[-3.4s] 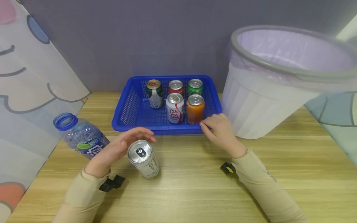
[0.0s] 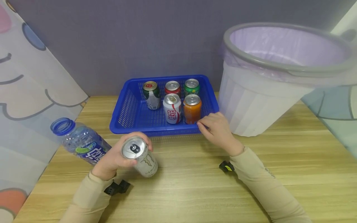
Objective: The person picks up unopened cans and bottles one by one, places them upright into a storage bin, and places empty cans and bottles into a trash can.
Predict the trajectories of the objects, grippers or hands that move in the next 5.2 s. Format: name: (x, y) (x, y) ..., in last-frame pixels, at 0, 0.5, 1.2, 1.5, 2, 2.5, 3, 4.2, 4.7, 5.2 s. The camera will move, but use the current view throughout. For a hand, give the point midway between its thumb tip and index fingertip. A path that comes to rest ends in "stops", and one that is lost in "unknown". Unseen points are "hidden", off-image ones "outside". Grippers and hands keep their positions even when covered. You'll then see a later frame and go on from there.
white Monster energy can: (140, 157) (142, 146) (139, 128) (137, 117) (139, 106) (142, 106) (146, 109) (151, 109) stops
left hand: (141, 155) (143, 141) (140, 115) (136, 104) (134, 85) (136, 89) (140, 92) (149, 99) (148, 97) (146, 95)

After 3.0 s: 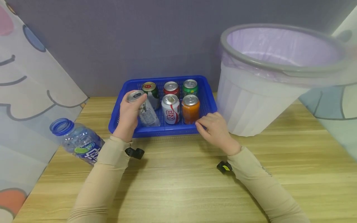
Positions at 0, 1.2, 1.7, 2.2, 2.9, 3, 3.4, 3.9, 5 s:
left hand: (139, 92) (148, 100) (147, 97) (145, 96) (141, 95) (141, 95) (137, 98) (156, 114) (159, 122)
right hand: (196, 125) (196, 124) (196, 124) (196, 124) (196, 124) (196, 124) (196, 125) (196, 125) (216, 105)

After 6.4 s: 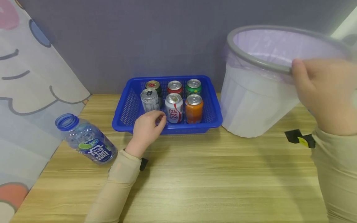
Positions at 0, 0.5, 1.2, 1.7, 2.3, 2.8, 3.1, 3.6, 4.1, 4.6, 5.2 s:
blue plastic drink bottle: (88, 140) (88, 140) (88, 140) (88, 140) (89, 138) (87, 135) (84, 132) (84, 129) (82, 131) (114, 130) (161, 106)
left hand: (163, 117) (146, 108) (50, 102) (61, 105) (82, 123) (77, 117) (70, 113) (66, 109) (64, 111) (96, 108) (140, 75)

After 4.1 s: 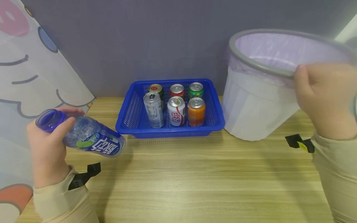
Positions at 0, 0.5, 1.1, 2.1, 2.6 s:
blue plastic drink bottle: (86, 134) (117, 133) (165, 110) hidden hidden
left hand: (70, 114) (100, 111) (143, 79) unknown

